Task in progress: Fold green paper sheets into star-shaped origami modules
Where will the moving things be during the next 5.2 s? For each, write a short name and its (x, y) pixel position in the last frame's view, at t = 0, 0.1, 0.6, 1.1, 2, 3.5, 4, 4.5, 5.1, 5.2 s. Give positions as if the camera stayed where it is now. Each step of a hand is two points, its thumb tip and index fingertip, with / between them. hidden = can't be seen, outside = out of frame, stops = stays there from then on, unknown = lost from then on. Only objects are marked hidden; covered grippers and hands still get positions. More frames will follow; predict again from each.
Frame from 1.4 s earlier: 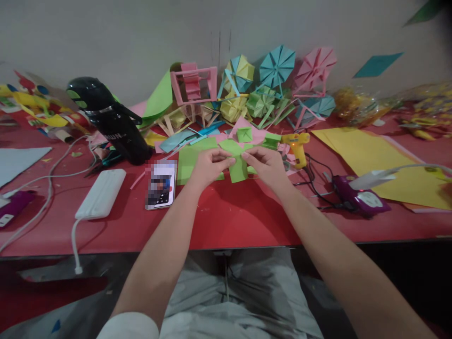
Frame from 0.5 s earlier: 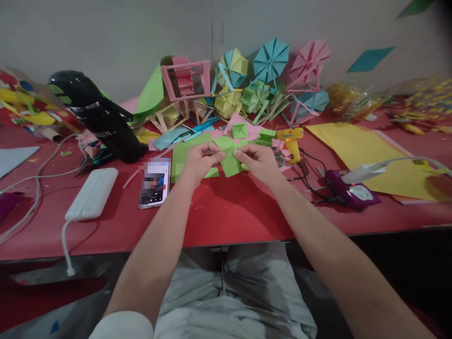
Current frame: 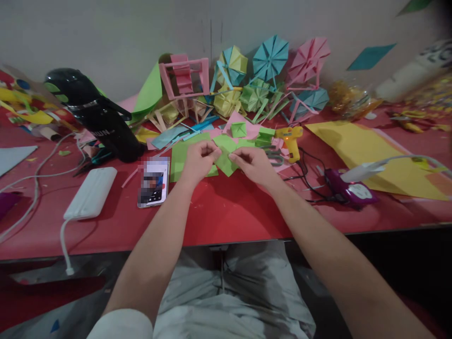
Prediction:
left hand: (223, 152)/(217, 156) (226, 154)/(221, 156) (222, 149)/(217, 158) (215, 143)/(214, 154) (225, 159)/(221, 151) (225, 166)/(230, 159) (225, 165)/(229, 158) (224, 158)/(226, 153) (224, 145)/(224, 149) (223, 145)/(223, 148)
right hand: (227, 155)/(233, 164) (226, 157)/(235, 166) (227, 156)/(235, 168) (222, 169)/(221, 147) (234, 148)/(232, 144) (238, 151)/(243, 153) (235, 151)/(240, 148) (233, 156)/(233, 143) (229, 159)/(231, 146) (229, 158)/(231, 147)

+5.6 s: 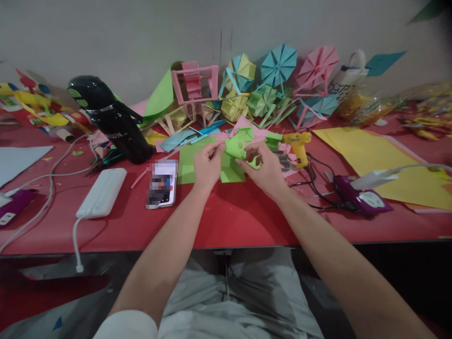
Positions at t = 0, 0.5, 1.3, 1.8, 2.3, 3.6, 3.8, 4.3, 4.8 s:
left hand: (224, 145)/(228, 143) (229, 146)/(234, 143) (239, 162)/(238, 157) (237, 166)/(235, 163) (237, 161)/(237, 165) (237, 155)/(235, 157) (238, 152)/(235, 157) (227, 149)/(228, 152) (226, 145)/(227, 150)
right hand: (235, 160)/(244, 157) (246, 145)/(248, 155) (245, 160)/(241, 154) (241, 159)/(238, 160) (240, 161)/(239, 161) (239, 160)/(231, 160) (238, 160)/(230, 160) (233, 163)/(227, 163) (236, 156)/(244, 157)

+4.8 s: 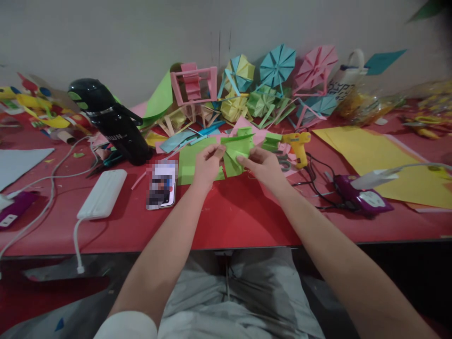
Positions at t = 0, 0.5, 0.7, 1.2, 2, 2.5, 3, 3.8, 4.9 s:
folded green origami paper: (236, 153) (232, 148) (232, 148) (232, 149) (234, 152) (237, 151) (238, 157) (233, 162) (238, 164)
left hand: (225, 146)/(226, 151) (222, 144)/(219, 147) (219, 145)/(217, 147) (234, 148)/(218, 149) (224, 146)/(216, 153) (225, 153)/(224, 147) (228, 158)/(232, 152) (228, 154)/(227, 154) (240, 165)/(242, 158)
right hand: (236, 157)/(244, 157) (238, 158)/(247, 159) (238, 158)/(245, 161) (238, 158)/(243, 160) (240, 154)/(242, 160) (247, 148)/(249, 158) (247, 153)/(252, 147) (241, 161)/(242, 152) (239, 157)/(244, 161)

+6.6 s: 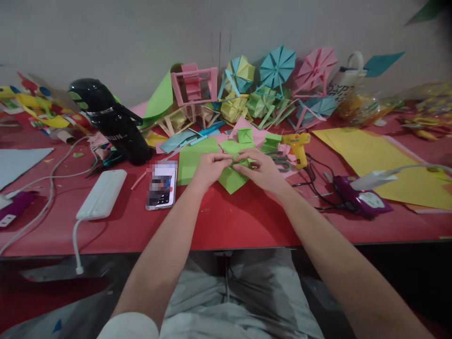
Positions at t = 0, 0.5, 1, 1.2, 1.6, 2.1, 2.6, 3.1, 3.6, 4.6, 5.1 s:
left hand: (232, 161)/(235, 159) (237, 162)/(237, 160) (235, 163)/(239, 163) (236, 162)/(239, 162) (235, 161)/(239, 162) (231, 164)/(238, 161) (240, 165)/(236, 160) (231, 161)/(231, 158) (230, 163)/(231, 160) (225, 158)/(224, 154) (225, 160)/(225, 154)
right hand: (233, 167)/(233, 164) (234, 164)/(234, 164) (234, 163)/(244, 168) (235, 162)/(244, 168) (233, 166)/(236, 165) (236, 165)/(236, 165) (237, 161)/(242, 162) (239, 159)/(243, 162) (241, 156)/(244, 162) (238, 159)/(245, 169) (238, 158)/(249, 168)

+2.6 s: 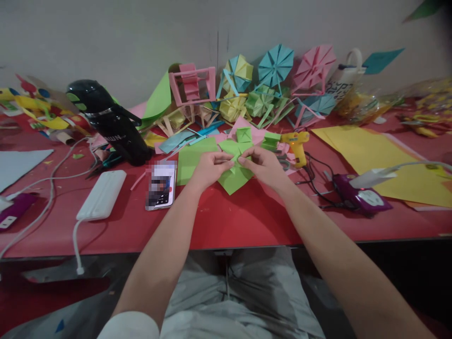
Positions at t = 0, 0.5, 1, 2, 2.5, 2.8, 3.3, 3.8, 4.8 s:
left hand: (239, 164)/(235, 159) (230, 161)/(230, 157) (229, 162)/(230, 160) (224, 158)/(224, 153) (224, 159)/(224, 154) (225, 158)/(224, 155) (229, 159)/(229, 156) (231, 161)/(230, 158) (242, 164)/(236, 161)
right hand: (236, 160)/(241, 161) (238, 158)/(242, 162) (240, 156)/(243, 161) (237, 159)/(244, 168) (237, 157)/(248, 167) (237, 157)/(249, 167) (237, 158)/(246, 166) stops

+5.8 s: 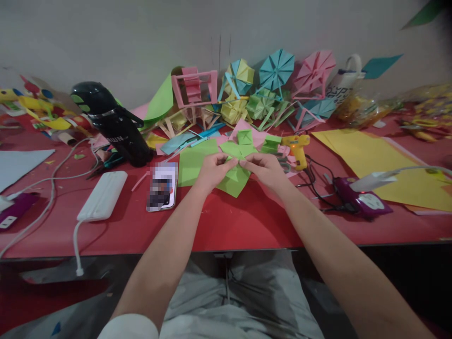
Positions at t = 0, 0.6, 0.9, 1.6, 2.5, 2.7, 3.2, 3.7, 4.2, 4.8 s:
folded green origami paper: (237, 167) (237, 167) (237, 167) (238, 165) (234, 163) (235, 163) (233, 160) (243, 157) (238, 156) (236, 159)
left hand: (242, 159)/(235, 165) (239, 157)/(230, 168) (237, 154)/(229, 167) (241, 159)/(232, 169) (236, 159)/(224, 159) (235, 161)/(225, 155) (226, 156)/(222, 156) (233, 156)/(230, 156) (229, 154)/(220, 153) (227, 157)/(218, 162)
right hand: (237, 162)/(244, 169) (236, 163)/(245, 169) (236, 162)/(245, 169) (244, 155)/(248, 161) (240, 157)/(244, 168) (242, 157)/(248, 168) (233, 170)/(233, 158) (234, 169)/(233, 159) (244, 155)/(244, 155) (245, 156)/(252, 155)

